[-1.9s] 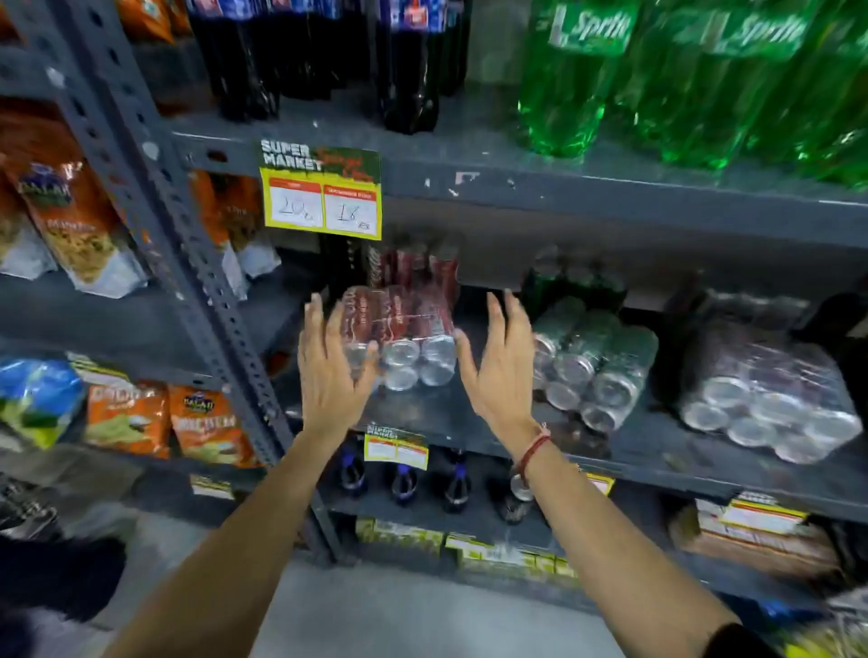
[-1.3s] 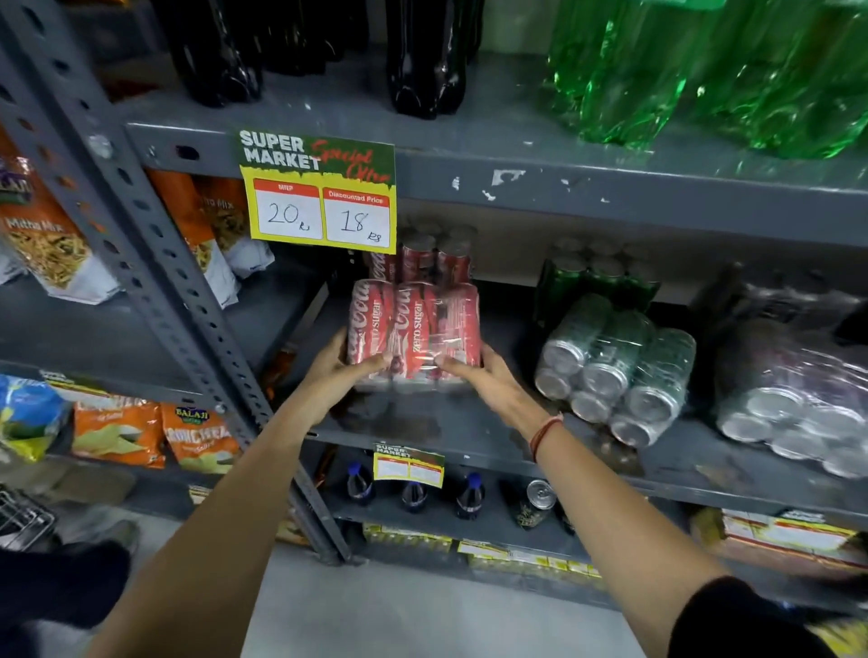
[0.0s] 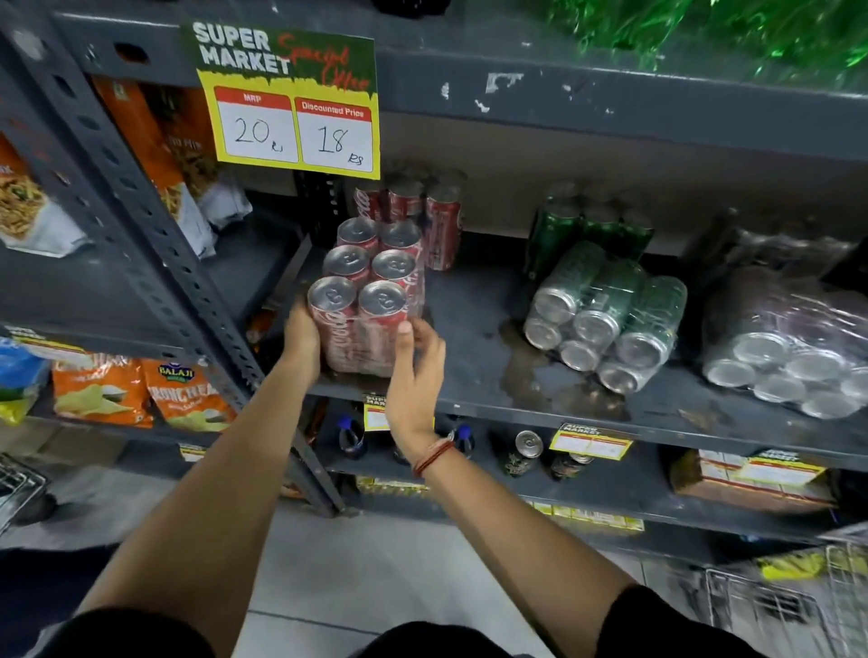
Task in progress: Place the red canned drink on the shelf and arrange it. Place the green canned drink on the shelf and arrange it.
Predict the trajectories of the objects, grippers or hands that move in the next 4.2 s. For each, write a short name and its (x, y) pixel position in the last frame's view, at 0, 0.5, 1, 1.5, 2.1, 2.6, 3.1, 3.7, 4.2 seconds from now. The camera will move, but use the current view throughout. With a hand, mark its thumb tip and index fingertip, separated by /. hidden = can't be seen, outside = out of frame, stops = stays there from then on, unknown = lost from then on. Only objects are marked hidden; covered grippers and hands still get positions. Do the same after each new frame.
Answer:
six-pack of red Coca-Cola cans: (369, 298) (370, 287) (381, 292) (338, 302) stops
six-pack of green cans: (605, 316) (605, 316) (605, 316) (605, 316) (607, 314) (581, 318) (591, 332) (604, 322) (595, 310)
left hand: (308, 279)/(345, 290) (352, 292)/(302, 309) (318, 249)/(342, 271) (480, 239)/(452, 205) (590, 296)/(566, 297) (557, 367)/(513, 319) (578, 383)/(537, 357) (551, 287)/(567, 304) (606, 324)/(541, 318)
right hand: (399, 327)/(405, 319) (388, 256)/(408, 234) (383, 285)/(437, 281) (611, 271)/(636, 265) (632, 306)/(628, 323) (611, 360)/(652, 308) (706, 268)/(671, 274) (652, 352)/(643, 343) (653, 280)/(652, 275)

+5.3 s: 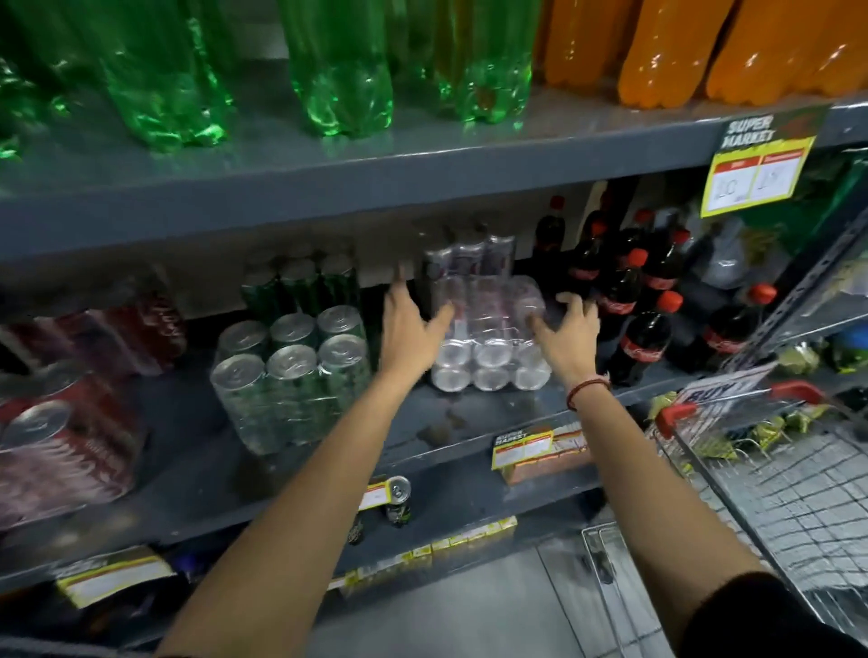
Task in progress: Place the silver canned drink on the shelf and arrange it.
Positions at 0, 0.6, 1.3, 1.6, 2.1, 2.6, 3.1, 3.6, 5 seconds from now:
six-pack of silver Diet Coke cans: (488, 332) (491, 334) (493, 348) (496, 347) (512, 342) (505, 341) (499, 326) (497, 334) (516, 359)
left hand: (449, 303)/(401, 276) (461, 361)/(447, 334) (491, 412)/(444, 380) (520, 390)/(468, 365) (460, 374)/(437, 362) (555, 442)/(496, 384) (478, 385)/(442, 347) (490, 405)/(446, 360) (472, 426)/(435, 392)
right hand: (530, 316)/(557, 302) (531, 357)/(532, 336) (558, 312)/(548, 309) (564, 320)/(543, 320) (567, 346)/(569, 341) (553, 281)/(528, 293) (536, 362)/(564, 326) (533, 387)/(549, 345) (543, 423)/(573, 388)

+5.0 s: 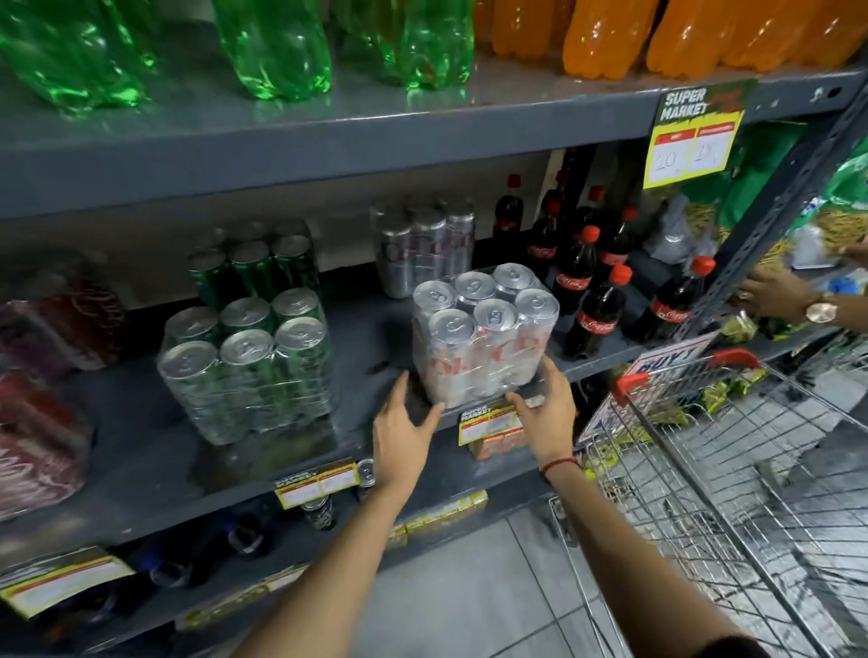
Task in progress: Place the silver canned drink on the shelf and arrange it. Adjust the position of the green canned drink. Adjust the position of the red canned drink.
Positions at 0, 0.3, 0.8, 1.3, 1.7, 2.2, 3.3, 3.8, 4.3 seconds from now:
six-pack of red Coca-Cola cans: (38, 441) (38, 441) (38, 441) (38, 441) (38, 441) (38, 441) (95, 414) (103, 432) (98, 435)
six-pack of green cans: (251, 366) (251, 366) (263, 365) (278, 384) (283, 393) stops
six-pack of silver Diet Coke cans: (481, 336) (499, 328) stops
left hand: (440, 402)/(402, 371) (262, 410)/(243, 399) (260, 435)/(201, 393) (248, 468)/(202, 417) (251, 479)/(206, 429) (235, 474)/(196, 429) outside outside outside
right hand: (508, 397)/(536, 361) (407, 400)/(422, 384) (290, 421)/(331, 354) (321, 442)/(350, 380) (334, 453)/(356, 392) (322, 454)/(364, 405) (40, 514)/(80, 446) (47, 551)/(84, 474) (46, 558)/(89, 479)

